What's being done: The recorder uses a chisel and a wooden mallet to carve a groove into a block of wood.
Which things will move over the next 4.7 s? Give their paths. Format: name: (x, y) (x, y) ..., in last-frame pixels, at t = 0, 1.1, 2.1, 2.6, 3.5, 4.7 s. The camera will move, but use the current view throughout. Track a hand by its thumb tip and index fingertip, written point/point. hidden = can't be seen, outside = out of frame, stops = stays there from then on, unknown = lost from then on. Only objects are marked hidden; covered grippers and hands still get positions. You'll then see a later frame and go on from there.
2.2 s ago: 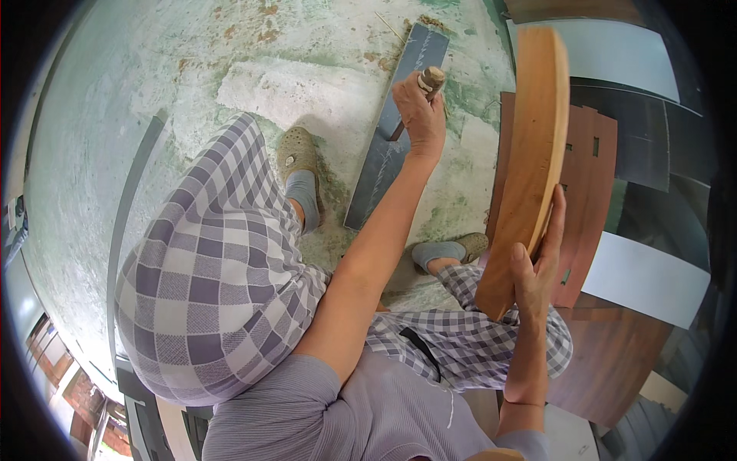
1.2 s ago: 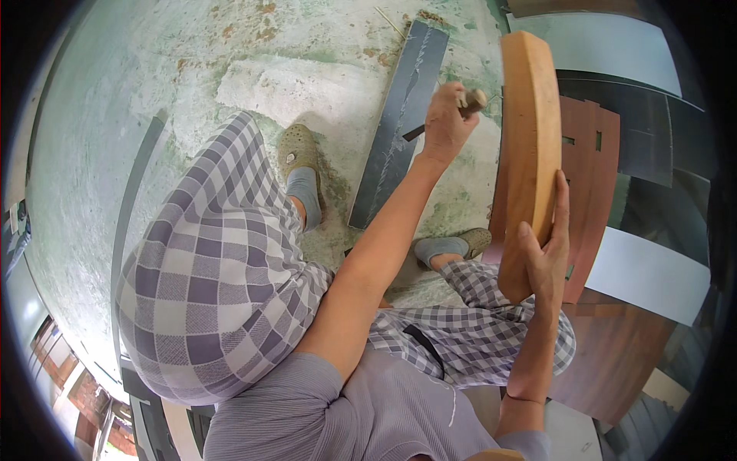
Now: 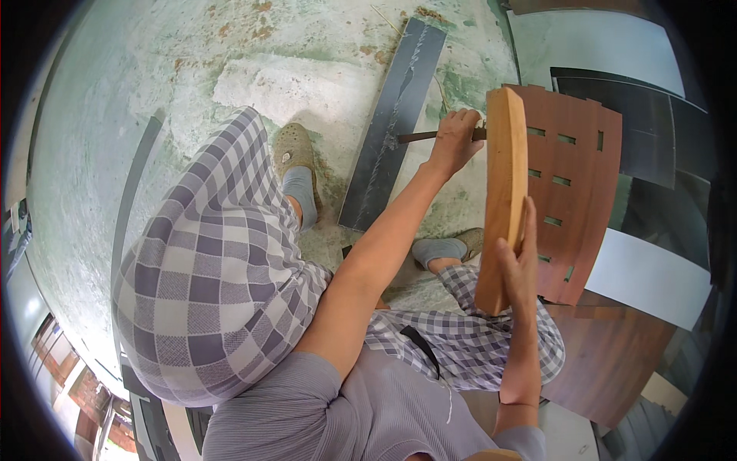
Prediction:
wooden-handled chisel: (451, 135) (420, 103) (414, 104) (406, 107) (450, 146) (444, 143)
wooden block mallet: (504, 199) (554, 157) (507, 144) (472, 163) (537, 182) (510, 199)
left hand: (477, 140)/(476, 119) (441, 91)/(426, 79) (437, 97)/(412, 78) (426, 96)/(407, 80) (487, 147)/(476, 132) (476, 147)/(471, 129)
right hand: (499, 242)/(528, 198) (508, 241)/(553, 184) (487, 242)/(531, 178) (474, 235)/(508, 172) (528, 228)/(560, 187) (508, 228)/(528, 195)

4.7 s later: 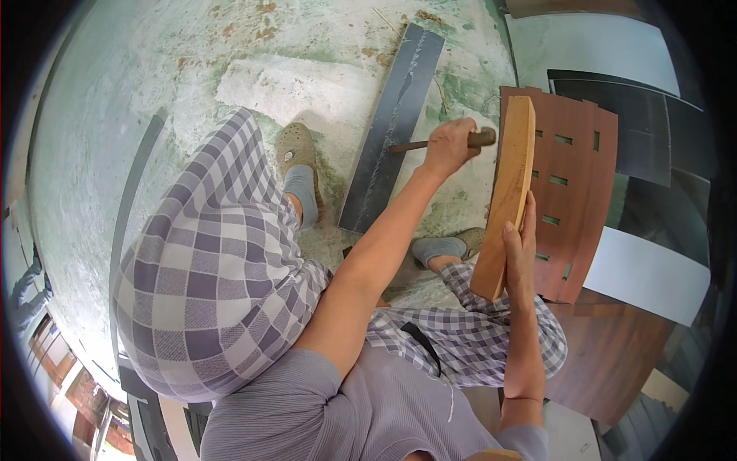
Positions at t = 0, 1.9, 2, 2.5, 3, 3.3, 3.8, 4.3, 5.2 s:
wooden-handled chisel: (444, 143) (446, 134) (444, 133) (438, 126) (429, 108) (423, 107) (423, 110) (418, 107) (418, 108)
wooden block mallet: (509, 197) (557, 176) (538, 186) (491, 193) (532, 183) (548, 177) (530, 174) (499, 183) (493, 176)
left hand: (475, 147)/(470, 129) (478, 138)/(474, 121) (477, 139)/(473, 122) (468, 125)/(463, 108) (452, 100)/(439, 79) (444, 95)/(431, 79) (446, 102)/(434, 83) (437, 97)/(424, 77) (439, 101)/(427, 80)
right hand: (507, 225)/(526, 193) (532, 224)/(568, 187) (522, 226)/(557, 192) (494, 234)/(524, 190) (526, 226)/(553, 186) (518, 233)/(557, 192) (511, 230)/(549, 181) (497, 239)/(523, 183) (488, 236)/(524, 181)

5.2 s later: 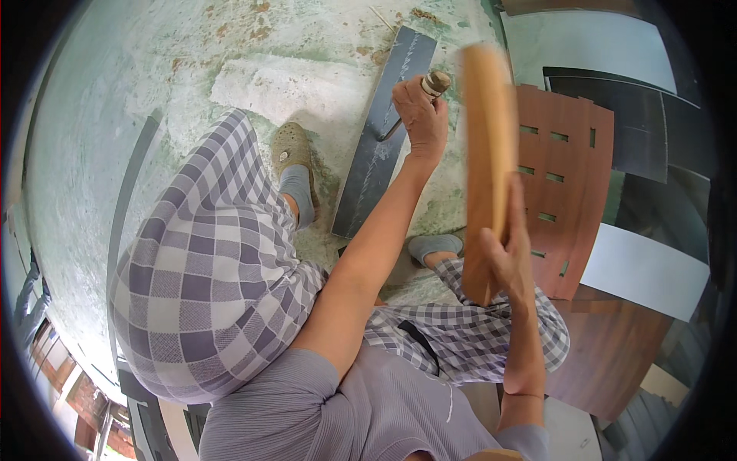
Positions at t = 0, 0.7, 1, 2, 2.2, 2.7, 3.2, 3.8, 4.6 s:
wooden-handled chisel: (415, 106) (396, 101) (405, 106) (416, 109) (426, 112) (438, 136) stops
wooden block mallet: (491, 173) (478, 178) (483, 160) (498, 172) (515, 170) (523, 186) (493, 192) (528, 184) (490, 194)
left hand: (436, 99)/(424, 78) (417, 91)/(399, 74) (423, 92)/(403, 79) (446, 100)/(423, 82) (459, 110)/(442, 89) (474, 141)/(465, 126) (467, 137)/(461, 124) (468, 128)/(461, 109) (466, 132)/(463, 113)
right hand: (486, 233)/(522, 178) (479, 239)/(501, 181) (473, 240)/(504, 177) (496, 229)/(522, 173) (510, 228)/(537, 175) (512, 231)/(542, 191) (494, 233)/(521, 191) (517, 226)/(543, 189) (482, 236)/(512, 189)

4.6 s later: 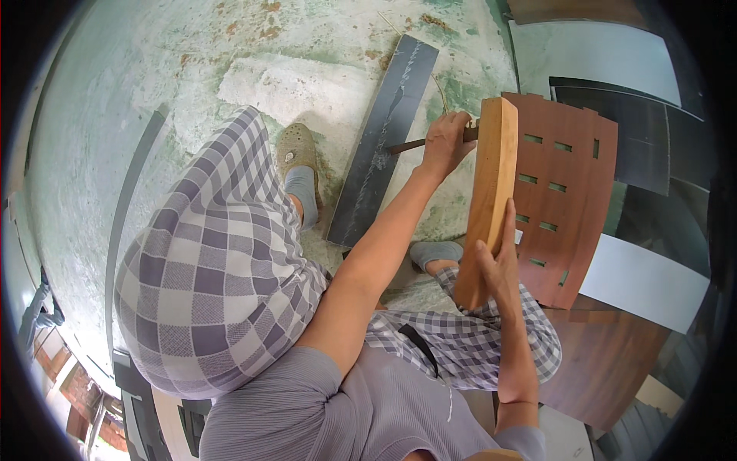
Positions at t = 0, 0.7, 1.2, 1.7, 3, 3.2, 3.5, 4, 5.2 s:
wooden-handled chisel: (439, 139) (412, 110) (376, 136) (381, 135) (456, 151) (461, 152) (463, 149) (467, 145) (460, 136)
wooden block mallet: (492, 202) (484, 211) (429, 161) (414, 150) (539, 186) (556, 181) (563, 178) (557, 185) (512, 182)
dark gray plank: (383, 139) (383, 139) (383, 139) (384, 134) (409, 114) stops
left hand: (470, 139)/(467, 121) (431, 106)/(414, 96) (390, 129)/(372, 130) (397, 132)/(379, 129) (474, 174)/(484, 162) (480, 173)/(487, 162) (486, 168)/(491, 156) (489, 166)/(496, 154) (487, 156)/(490, 135)
right hand: (483, 243)/(514, 197) (487, 233)/(495, 211) (402, 185)/(417, 177) (394, 179)/(405, 173) (529, 235)/(557, 208) (527, 238)/(562, 208) (530, 234)/(569, 208) (523, 235)/(558, 210) (503, 226)/(529, 193)

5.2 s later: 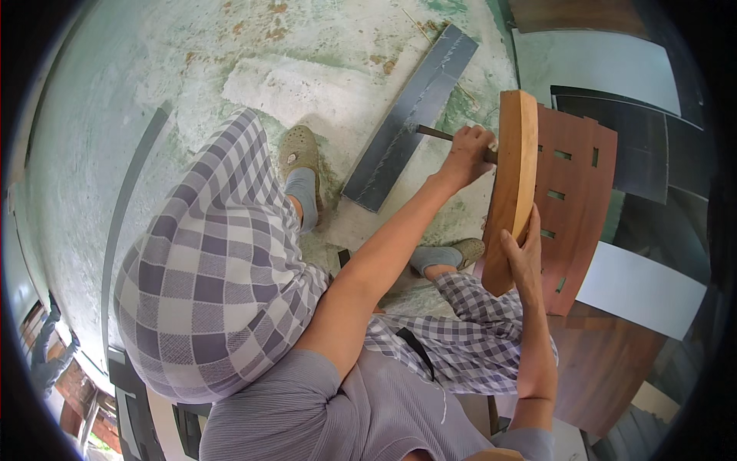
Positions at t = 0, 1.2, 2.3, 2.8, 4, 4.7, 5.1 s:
wooden-handled chisel: (463, 143) (437, 120) (441, 104) (432, 97) (450, 107) (447, 115) (471, 117)
wooden block mallet: (512, 190) (503, 154) (525, 162) (509, 154) (585, 156) (501, 176) (545, 167)
left hand: (488, 164)/(492, 143) (466, 121)/(456, 105) (460, 105)/(448, 86) (451, 93)/(438, 79) (468, 106)/(463, 85) (469, 112)/(466, 96) (496, 125)/(492, 108)
right hand: (503, 232)/(529, 201) (496, 227)/(527, 178) (520, 220)/(552, 177) (499, 221)/(531, 175) (554, 213)/(588, 180) (499, 222)/(525, 184) (534, 221)/(564, 181)

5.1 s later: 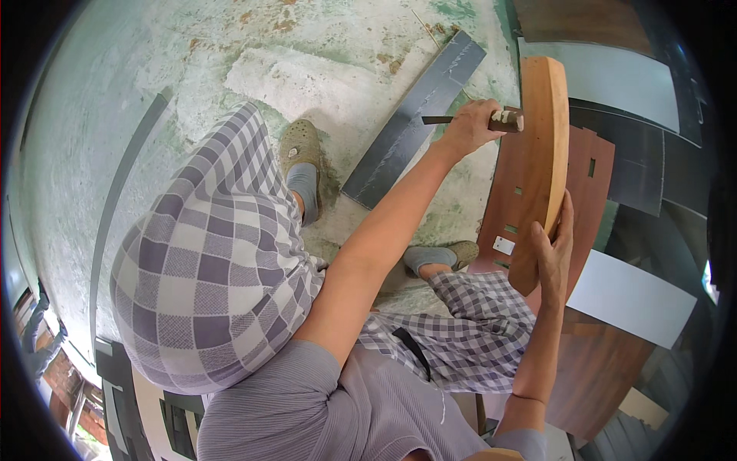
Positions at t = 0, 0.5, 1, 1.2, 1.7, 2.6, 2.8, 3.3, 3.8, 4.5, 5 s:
wooden-handled chisel: (472, 120) (470, 129) (461, 125) (460, 128) (430, 102) (441, 112) (433, 103) (430, 105) stops
wooden block mallet: (544, 173) (536, 191) (508, 192) (508, 189) (517, 169) (509, 177) (522, 169) (531, 150) (511, 149) (501, 163) (520, 148)
left hand: (496, 129)/(493, 112) (492, 140)/(492, 126) (491, 139)/(492, 126) (490, 137)/(488, 123) (449, 96)/(435, 81) (456, 112)/(448, 94) (449, 100)/(436, 84) (445, 99)/(433, 86) (448, 105)/(435, 91) (454, 110)/(444, 94) (446, 106)/(436, 91)
right hand: (531, 224)/(561, 187) (516, 230)/(545, 204) (503, 230)/(530, 200) (503, 229)/(529, 196) (509, 223)/(541, 184) (503, 221)/(528, 186) (516, 217)/(543, 182) (506, 233)/(546, 184) (492, 223)/(529, 176) (495, 230)/(527, 181) (503, 224)/(539, 177)

